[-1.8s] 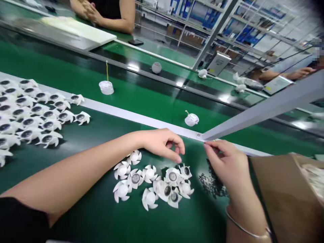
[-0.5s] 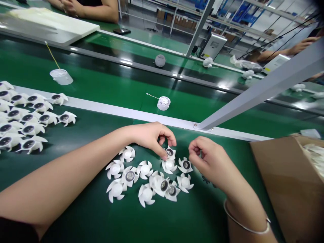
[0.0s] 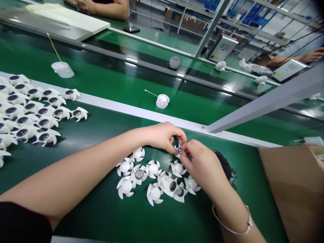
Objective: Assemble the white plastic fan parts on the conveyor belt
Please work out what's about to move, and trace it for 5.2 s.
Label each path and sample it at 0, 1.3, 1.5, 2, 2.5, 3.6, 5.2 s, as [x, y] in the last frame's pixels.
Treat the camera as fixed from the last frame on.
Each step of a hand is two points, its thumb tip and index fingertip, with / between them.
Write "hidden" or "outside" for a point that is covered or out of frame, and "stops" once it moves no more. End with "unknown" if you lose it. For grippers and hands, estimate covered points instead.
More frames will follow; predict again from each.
white plastic fan impeller: [180, 151] [187, 142] [186, 142] [186, 141] stops
left hand: [176, 155]/[184, 147] [185, 146]/[187, 144] unknown
right hand: [184, 151]/[184, 153] [202, 141]/[200, 142] [200, 141]/[200, 141] [200, 142]/[200, 141] [202, 141]/[201, 142] [202, 141]/[198, 141] [239, 138]/[249, 130]

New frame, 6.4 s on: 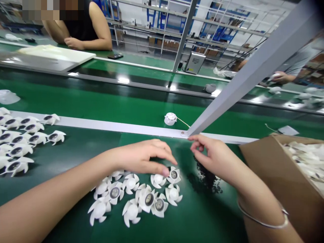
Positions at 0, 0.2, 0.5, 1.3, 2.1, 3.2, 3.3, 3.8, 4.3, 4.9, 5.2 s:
white plastic fan impeller: [174, 175] [174, 173] [172, 171] [164, 162] [166, 161] [165, 161] [165, 161] [165, 162] [159, 145] hidden hidden
round white fan housing with wire: [289, 130] [289, 130] [289, 130] [289, 130] [289, 130] [289, 130] [237, 123] [231, 121] hidden [130, 145] [149, 141]
left hand: [168, 176]/[176, 167] [164, 190]/[177, 179] [163, 185]/[176, 176] [163, 173]/[164, 162] [160, 168]/[164, 154] [161, 168]/[164, 157] [161, 168]/[164, 157] [160, 169]/[164, 158] [161, 136]/[157, 134] [160, 142]/[158, 135] [160, 140]/[152, 136]
right hand: [194, 150]/[186, 141] [199, 170]/[190, 167] [201, 169]/[190, 165] [172, 163]/[173, 153] [175, 162]/[169, 160] [228, 124]/[247, 121] [232, 122]/[255, 122] [227, 120]/[241, 118] [188, 132]/[190, 126] [162, 148]/[158, 147] [159, 146]/[156, 141]

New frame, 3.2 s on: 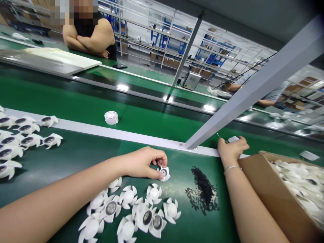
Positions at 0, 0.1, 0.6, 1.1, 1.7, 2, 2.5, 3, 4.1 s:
white plastic fan impeller: [164, 173] [164, 173] [162, 174] [156, 156] hidden hidden hidden hidden hidden
white plastic fan impeller: [154, 194] [154, 194] [154, 194] [154, 194] [154, 194] [154, 194] [153, 193] [155, 177] [162, 175]
round white fan housing with wire: [233, 140] [231, 139] [223, 136] [124, 138] [141, 155] [156, 152] [107, 105] stops
left hand: [161, 180]/[164, 169] [161, 181]/[164, 169] [161, 182]/[164, 170] [163, 147]/[158, 144] [161, 153]/[159, 146] [162, 151]/[153, 146] [155, 193]/[162, 191] [153, 182]/[162, 184] [155, 181]/[159, 168]
right hand: [222, 140]/[239, 138] [225, 137]/[245, 139] [221, 135]/[233, 135] [190, 145]/[192, 139] [162, 159]/[159, 158] [160, 157]/[157, 152] [203, 170]/[199, 165] [197, 187]/[192, 186] [165, 176]/[161, 168]

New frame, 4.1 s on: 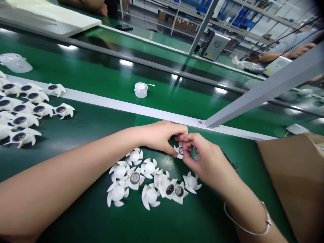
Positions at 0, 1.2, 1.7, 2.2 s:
round white fan housing with wire: [296, 128] [296, 128] [284, 116] outside
left hand: [176, 155]/[180, 143] [180, 156]/[188, 155] [181, 157]/[189, 154] [183, 147]/[192, 131]
right hand: [186, 151]/[182, 143] [311, 112]/[315, 119] [279, 97]/[282, 103] [272, 157]/[265, 141]

